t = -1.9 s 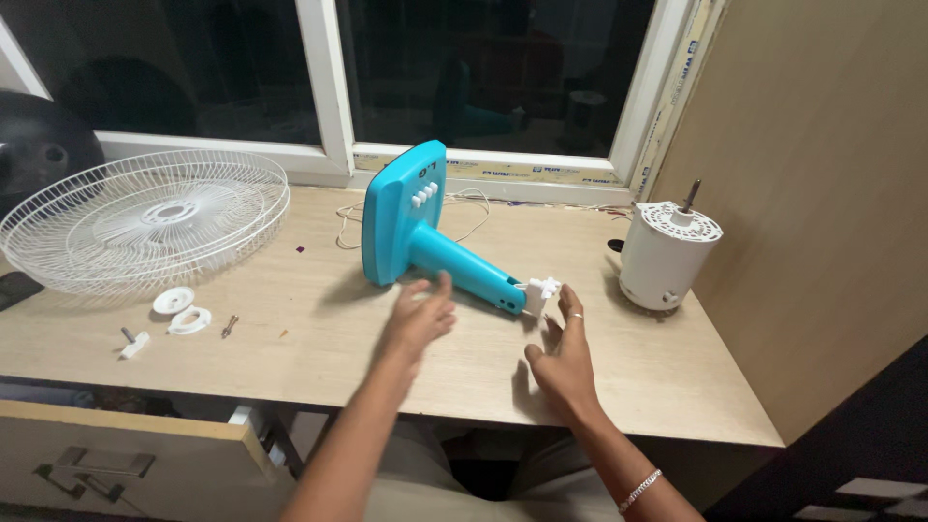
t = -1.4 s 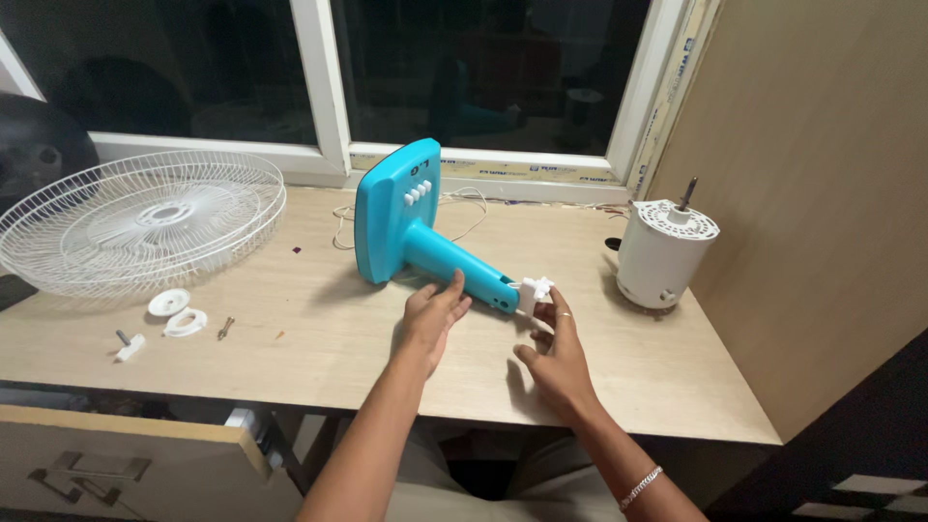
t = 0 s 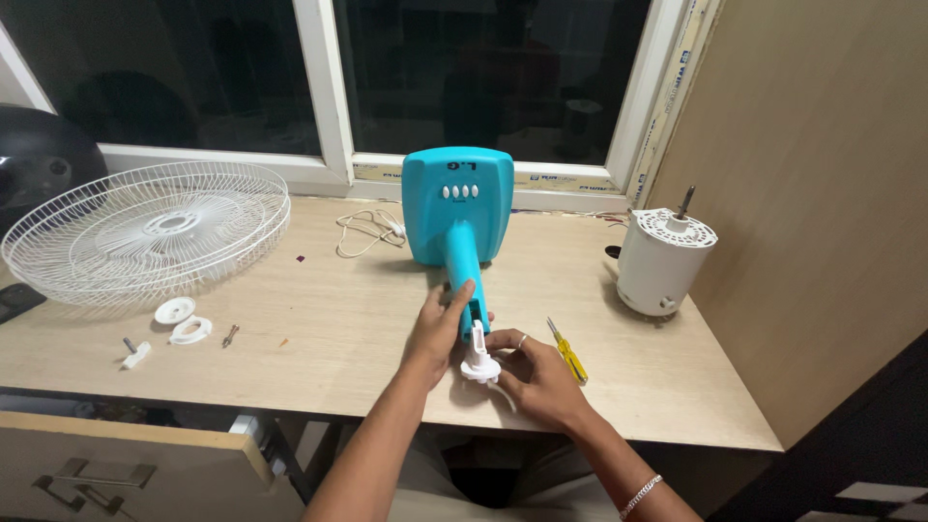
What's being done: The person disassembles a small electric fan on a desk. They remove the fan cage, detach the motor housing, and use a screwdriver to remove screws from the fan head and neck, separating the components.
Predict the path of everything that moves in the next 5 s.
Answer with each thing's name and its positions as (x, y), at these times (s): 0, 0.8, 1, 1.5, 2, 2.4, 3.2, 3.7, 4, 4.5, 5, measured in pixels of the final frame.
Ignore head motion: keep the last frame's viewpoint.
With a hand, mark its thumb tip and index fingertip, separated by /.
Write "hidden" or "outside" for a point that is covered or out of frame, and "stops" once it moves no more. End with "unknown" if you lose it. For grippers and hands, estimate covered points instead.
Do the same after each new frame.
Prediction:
white plastic neck joint: (478, 361) (498, 342) (497, 341) (497, 340) (499, 349) (502, 348) (529, 327) (531, 316) (565, 312) (701, 340) (716, 340)
left hand: (470, 284)/(468, 285) (496, 312)/(456, 283) (495, 309)/(453, 281) (493, 308)/(457, 281) (494, 308)/(455, 282) (493, 306)/(454, 281) (485, 315)/(461, 287) (498, 318)/(481, 284) (553, 365)/(550, 343) (652, 397)/(646, 352) (675, 356)/(664, 326)
right hand: (486, 371)/(483, 346) (507, 351)/(503, 334) (500, 353)/(504, 333) (504, 351)/(503, 322) (494, 368)/(488, 331) (500, 366)/(497, 330) (528, 331)/(538, 314) (547, 323)/(539, 316) (573, 324)/(574, 315) (687, 350)/(696, 325) (691, 359)/(696, 347)

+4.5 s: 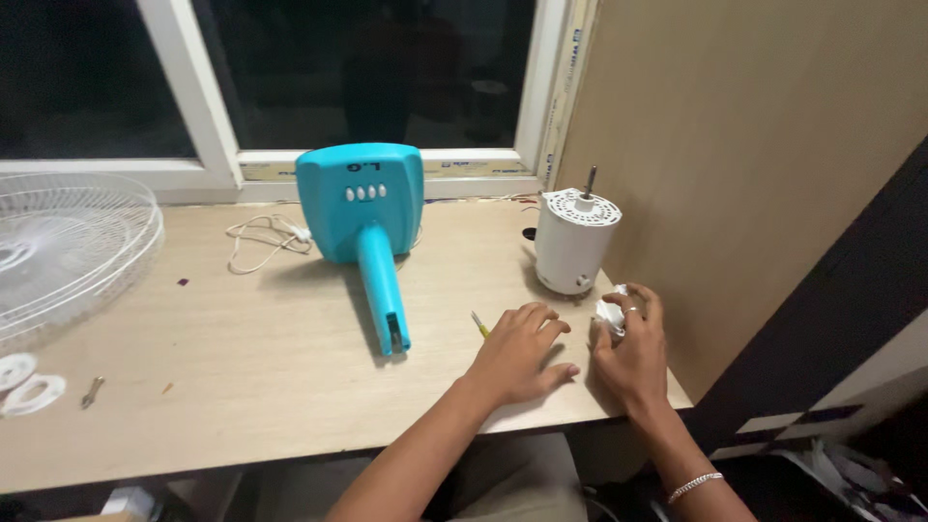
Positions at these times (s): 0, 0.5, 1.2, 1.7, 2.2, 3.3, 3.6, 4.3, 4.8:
teal fan base with stem: (368, 231) (368, 231) (368, 231) (368, 231) (377, 232) (377, 231) (361, 236) (326, 249) (326, 249)
left hand: (574, 374)/(566, 330) (592, 330)/(581, 302) (524, 318)/(524, 282) (375, 296)/(365, 283) (391, 306)/(375, 303) (321, 288)/(288, 267) (294, 281)/(250, 265) (300, 286)/(249, 268) (301, 288)/(274, 272)
right hand: (602, 323)/(608, 298) (606, 331)/(610, 319) (530, 319)/(531, 305) (428, 334)/(441, 308) (384, 353)/(417, 303) (415, 342)/(446, 294) (419, 339)/(445, 293) (422, 329)/(438, 292) (424, 327)/(432, 304)

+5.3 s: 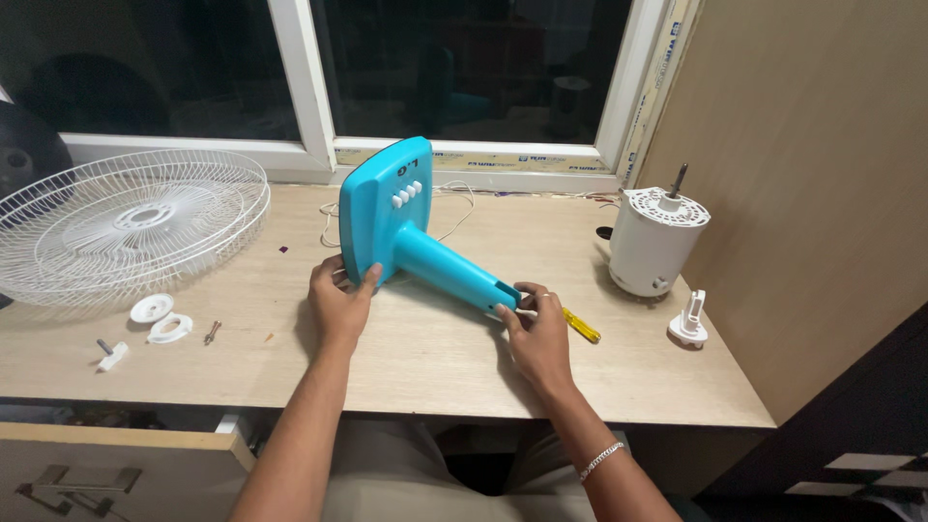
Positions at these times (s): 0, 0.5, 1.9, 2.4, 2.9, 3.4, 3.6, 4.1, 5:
teal fan base with stem: (402, 232) (404, 234) (466, 235) (453, 238) (463, 241) (462, 238) (462, 239) (474, 240) (500, 241)
yellow screwdriver: (573, 320) (573, 320) (573, 320) (573, 320) (573, 320) (573, 320) (573, 320) (563, 310) (516, 337)
left hand: (379, 268)/(350, 258) (393, 276)/(365, 267) (406, 276)/(379, 261) (412, 286)/(384, 253) (419, 294)/(403, 276) (425, 300)/(404, 278) (427, 302)/(412, 279) (435, 295)/(423, 296) (465, 316)/(466, 293)
right hand: (500, 309)/(516, 287) (496, 315)/(522, 278) (476, 328)/(467, 300) (487, 339)/(466, 297) (488, 328)/(481, 294) (491, 321)/(496, 285) (529, 325)/(528, 302) (564, 320)/(573, 308) (504, 329)/(501, 340)

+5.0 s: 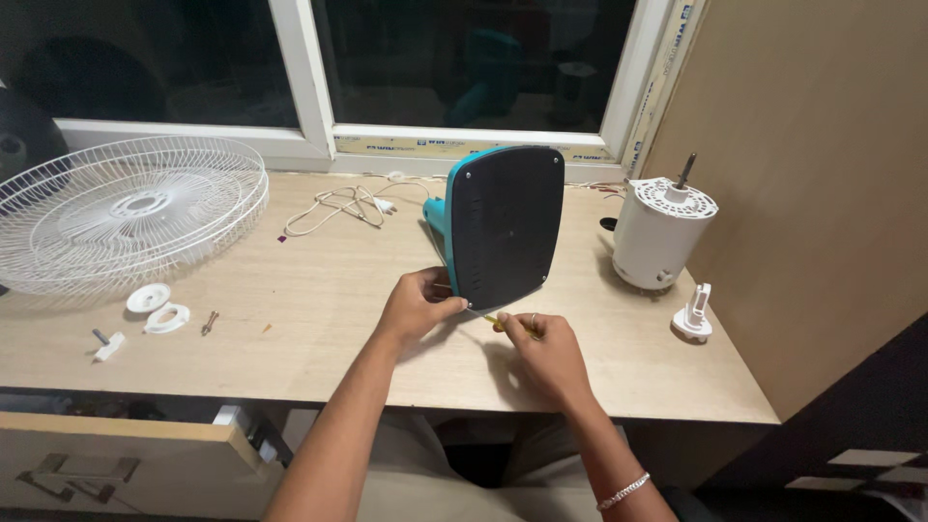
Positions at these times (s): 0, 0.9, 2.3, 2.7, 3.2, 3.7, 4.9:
right hand: (503, 318)/(500, 328) (502, 314)/(500, 327) (486, 336)/(488, 316) (492, 330)/(494, 322) (500, 345)/(483, 319) (491, 322)/(509, 312) (494, 333)/(499, 319)

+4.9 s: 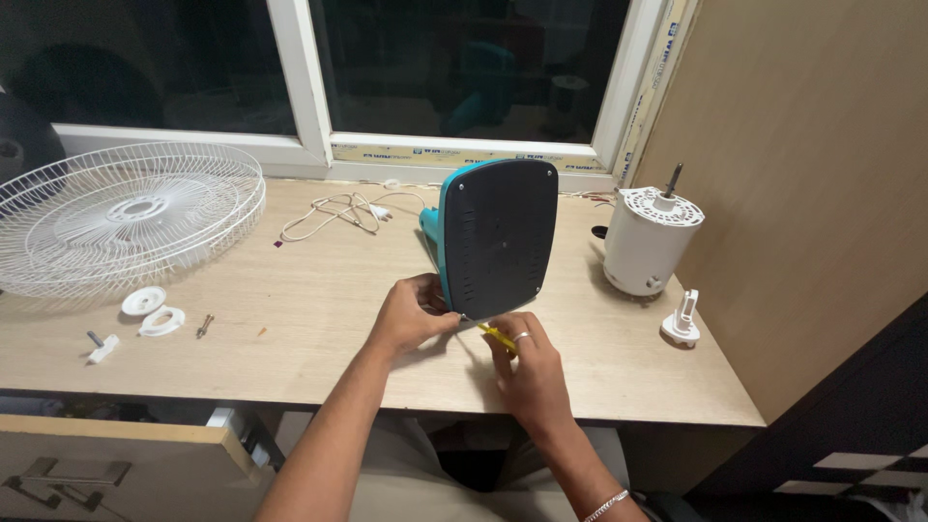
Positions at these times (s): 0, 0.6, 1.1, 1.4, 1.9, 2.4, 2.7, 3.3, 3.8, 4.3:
yellow screwdriver: (496, 335) (498, 331) (498, 332) (499, 333) (499, 330) (496, 337) (513, 323) (530, 348) (525, 335) (515, 335)
left hand: (457, 320)/(454, 296) (457, 318)/(455, 296) (456, 319)/(453, 297) (456, 319)/(455, 296) (455, 320)/(454, 296) (456, 318)/(455, 295) (458, 318)/(432, 264) (471, 327)/(474, 306) (467, 325)/(467, 313) (467, 325)/(467, 313)
right hand: (489, 340)/(493, 326) (484, 337)/(496, 317) (492, 340)/(491, 318) (492, 340)/(483, 318) (494, 336)/(505, 319) (496, 347)/(485, 324) (506, 328)/(521, 299) (551, 305)/(542, 336) (510, 327)/(509, 327) (499, 333)/(502, 326)

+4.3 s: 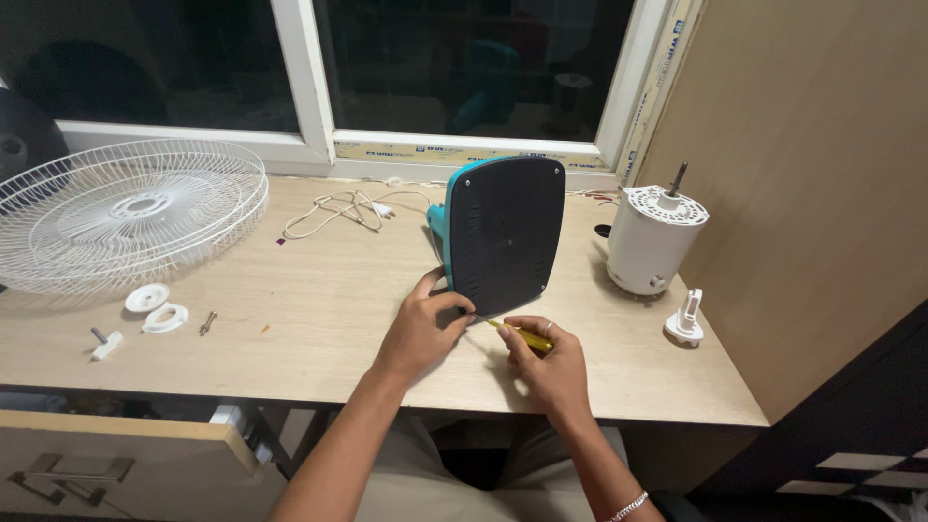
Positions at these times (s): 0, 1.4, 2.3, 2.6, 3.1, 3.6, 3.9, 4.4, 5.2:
yellow screwdriver: (518, 334) (502, 338) (499, 336) stops
right hand: (502, 331)/(505, 324) (488, 339)/(502, 334) (495, 348)/(503, 327) (493, 340)/(512, 324) (504, 345)/(506, 320) (502, 340)/(508, 325) (501, 344)/(501, 321) (509, 350)/(499, 320) (494, 344)/(505, 327)

